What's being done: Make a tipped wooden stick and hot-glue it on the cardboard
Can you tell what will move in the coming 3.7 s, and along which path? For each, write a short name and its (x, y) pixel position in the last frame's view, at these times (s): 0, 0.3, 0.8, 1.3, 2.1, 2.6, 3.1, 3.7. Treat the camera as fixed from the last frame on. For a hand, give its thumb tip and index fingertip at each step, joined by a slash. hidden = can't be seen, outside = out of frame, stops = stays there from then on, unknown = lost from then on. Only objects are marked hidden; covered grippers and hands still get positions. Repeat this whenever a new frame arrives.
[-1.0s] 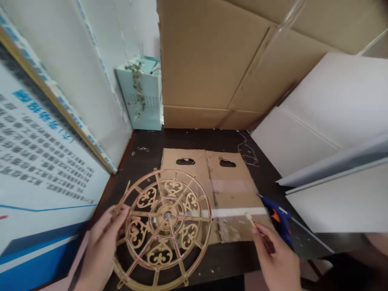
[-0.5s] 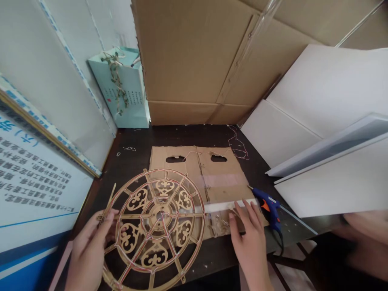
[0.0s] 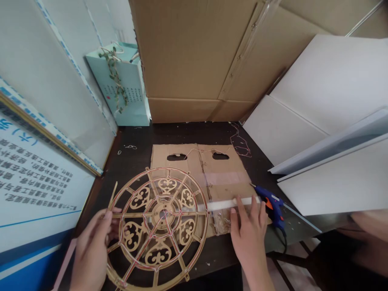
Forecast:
round ornate wooden wheel frame: (161, 217) (163, 217) (163, 217) (167, 221) (164, 218) (161, 215) (164, 184) (167, 186)
wooden stick with white tip: hidden hidden hidden hidden (243, 214) (243, 219) (245, 242) (231, 267)
left hand: (114, 212)/(117, 212) (116, 212)/(118, 216) (116, 213)/(118, 214) (115, 215)/(119, 221) (110, 213)/(117, 215) (106, 206)/(116, 210) (132, 177)/(120, 170) (215, 256)/(223, 240)
right hand: (234, 211)/(237, 198) (231, 214)/(234, 201) (227, 217)/(234, 203) unknown

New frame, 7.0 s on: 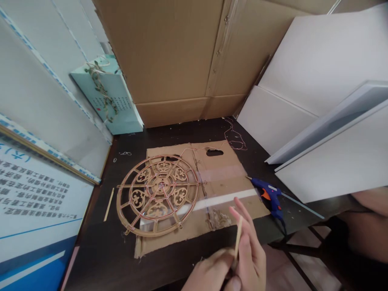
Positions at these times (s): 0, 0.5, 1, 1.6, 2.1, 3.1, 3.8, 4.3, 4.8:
wooden stick with white tip: (238, 239) (245, 232) (235, 231) (229, 237) (228, 236) (233, 231) (237, 232) (238, 236) (247, 242)
left hand: (242, 284)/(249, 257) (227, 247)/(226, 237) (231, 267)/(227, 249) (237, 281)/(233, 263) (237, 280)/(232, 267) (228, 266)/(231, 231) (217, 247)/(220, 241) (217, 238)/(217, 245) (219, 240)/(218, 257)
right hand: (244, 235)/(231, 211) (238, 229)/(230, 230) (231, 224)/(228, 241) (223, 227)/(224, 244) (221, 228)/(223, 244) (228, 223)/(226, 238) (240, 228)/(238, 228) (252, 231)/(250, 234) (218, 248)/(216, 242)

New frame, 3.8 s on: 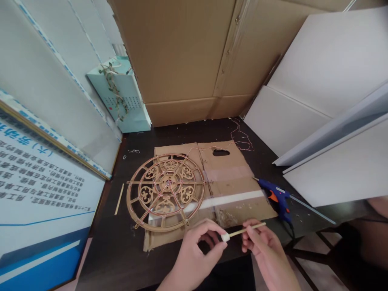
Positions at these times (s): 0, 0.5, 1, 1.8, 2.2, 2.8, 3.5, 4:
wooden stick with white tip: (244, 231) (245, 235) (253, 241) (256, 252) (262, 271) (258, 263) (257, 269) (256, 248)
left hand: (224, 244)/(227, 238) (223, 235)/(223, 243) (225, 238)/(224, 254) (225, 239)/(225, 244) (228, 247)/(226, 257) (222, 237)/(217, 261) (226, 243)/(215, 264) (217, 231)/(212, 256)
right hand: (247, 227)/(244, 227) (258, 231)/(256, 234) (224, 245)/(222, 239) (225, 248)/(224, 230) (226, 253)/(224, 247) (222, 250)/(221, 253) (221, 254)/(220, 254) (223, 243)/(225, 245)

